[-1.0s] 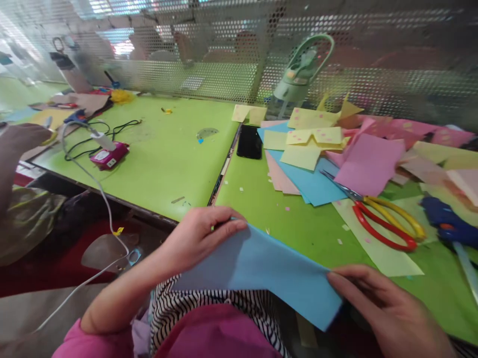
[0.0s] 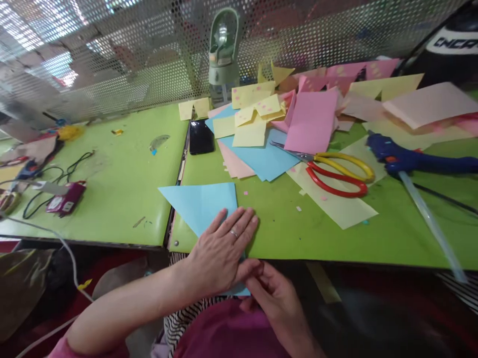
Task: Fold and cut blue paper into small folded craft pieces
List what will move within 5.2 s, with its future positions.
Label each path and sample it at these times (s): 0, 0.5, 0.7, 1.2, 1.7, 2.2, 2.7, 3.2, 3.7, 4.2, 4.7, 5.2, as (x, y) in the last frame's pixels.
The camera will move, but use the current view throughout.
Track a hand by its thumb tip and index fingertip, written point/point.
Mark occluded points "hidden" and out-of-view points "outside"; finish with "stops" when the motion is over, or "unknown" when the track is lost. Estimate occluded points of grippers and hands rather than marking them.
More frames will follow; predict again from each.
folded blue paper sheet: (213, 211) (210, 210) (220, 246) (218, 239) (217, 242) (204, 213) (163, 182) (258, 277) (251, 264) (250, 248) (227, 243) (218, 265)
left hand: (262, 262)/(259, 218) (244, 237)/(242, 201) (235, 214)/(230, 184) (234, 200)/(226, 174) (233, 200)/(225, 174) (197, 186)/(225, 173) (79, 100)/(116, 98) (219, 217)/(220, 216) (206, 218)/(210, 222) (188, 225)/(200, 199) (161, 218)/(160, 207) (184, 229)/(177, 212)
right hand: (242, 271)/(241, 278) (240, 270)/(244, 284) (240, 268)/(244, 283) (264, 241)/(247, 232) (255, 241)/(235, 236) (235, 226)/(225, 225) (197, 161)/(212, 172) (230, 225)/(239, 217) (254, 217)/(258, 216) (259, 213)/(263, 211) (253, 213)/(263, 218) (220, 236)/(219, 220)

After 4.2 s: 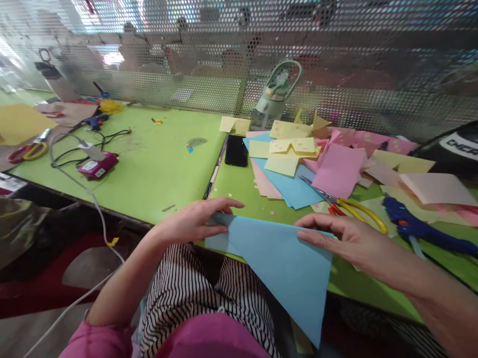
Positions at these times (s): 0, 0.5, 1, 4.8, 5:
folded blue paper sheet: (284, 264) (272, 253) (257, 270) hidden (265, 239)
left hand: (224, 226)/(242, 207) (213, 213)/(206, 203) (229, 229)/(221, 212) unknown
right hand: (297, 235)/(295, 235) (298, 234)/(301, 241) (262, 245)/(256, 231) unknown

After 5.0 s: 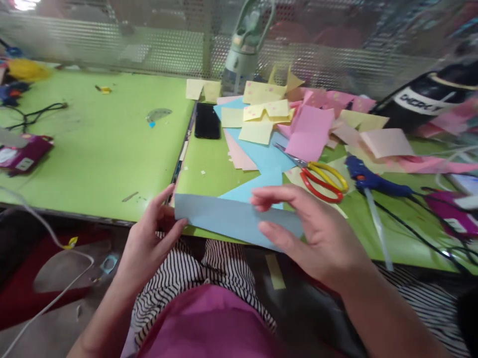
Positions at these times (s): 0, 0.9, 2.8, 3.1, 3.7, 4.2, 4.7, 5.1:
folded blue paper sheet: (239, 212) (251, 239) (235, 198) (240, 196) stops
left hand: (181, 221)/(175, 191) (158, 247)/(163, 241) (193, 210)/(222, 198) (198, 218)/(230, 219) (198, 221)/(228, 219) (199, 220)/(228, 218) (202, 219)/(222, 207) (212, 236)/(230, 221)

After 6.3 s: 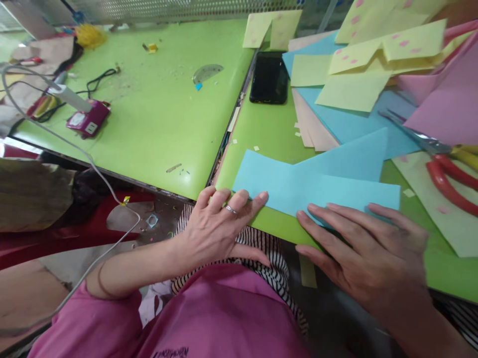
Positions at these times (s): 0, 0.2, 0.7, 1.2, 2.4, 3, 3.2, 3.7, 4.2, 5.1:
folded blue paper sheet: (317, 181) (318, 181) (319, 183) (322, 185) (356, 213) hidden hidden hidden outside (306, 161)
left hand: (268, 266)/(262, 193) (261, 260)/(254, 190) (253, 250)/(245, 185) (258, 247)/(239, 185) (282, 219)/(310, 214) unknown
right hand: (297, 233)/(297, 215) (297, 232)/(297, 216) (296, 232)/(299, 216) (296, 234)/(298, 217) (412, 258)/(411, 260) unknown

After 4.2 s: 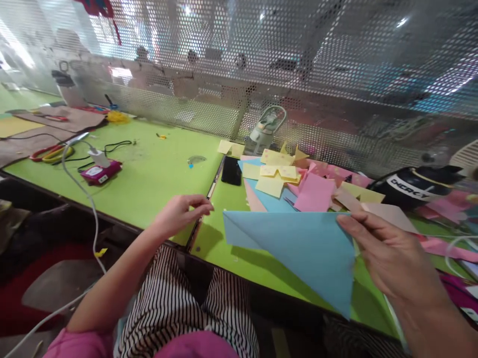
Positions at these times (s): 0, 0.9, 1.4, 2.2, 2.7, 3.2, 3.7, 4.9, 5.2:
folded blue paper sheet: (299, 247) (245, 220) (251, 223) (268, 226) (267, 242) (273, 267) (263, 265) (268, 226) (233, 246)
left hand: (215, 206)/(214, 212) (228, 197)/(221, 203) (221, 199)/(213, 205) (223, 219)/(226, 214) (228, 229)/(228, 223) (244, 245)/(248, 245) (230, 233)/(227, 230) (239, 210)/(228, 211) (214, 206)/(222, 208)
right hand: (331, 214)/(329, 217) (279, 246)/(283, 260) (311, 252)/(301, 259) (303, 222)/(290, 224) (335, 229)/(310, 215) (317, 255)/(307, 243) (381, 249)/(321, 222) (274, 257)/(265, 251) (285, 251)/(261, 237)

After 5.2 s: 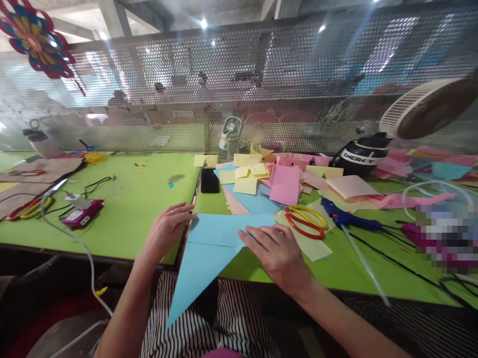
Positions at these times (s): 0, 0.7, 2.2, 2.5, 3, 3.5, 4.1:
folded blue paper sheet: (213, 249) (225, 252) (228, 255) (225, 249) (212, 236) (212, 236) (219, 239)
slim craft knife: hidden hidden hidden hidden hidden (276, 191) (265, 307)
left hand: (189, 216)/(198, 216) (225, 256)/(220, 227) (194, 262)/(216, 252) (209, 290)/(218, 248) (237, 301)/(241, 245) (240, 286)/(251, 266) (257, 290)/(260, 294)
right hand: (258, 240)/(236, 233) (220, 264)/(227, 224) (300, 217)/(294, 213) (266, 198)/(267, 193) (263, 196)/(265, 193) (266, 182)/(266, 186) (269, 309)/(267, 330)

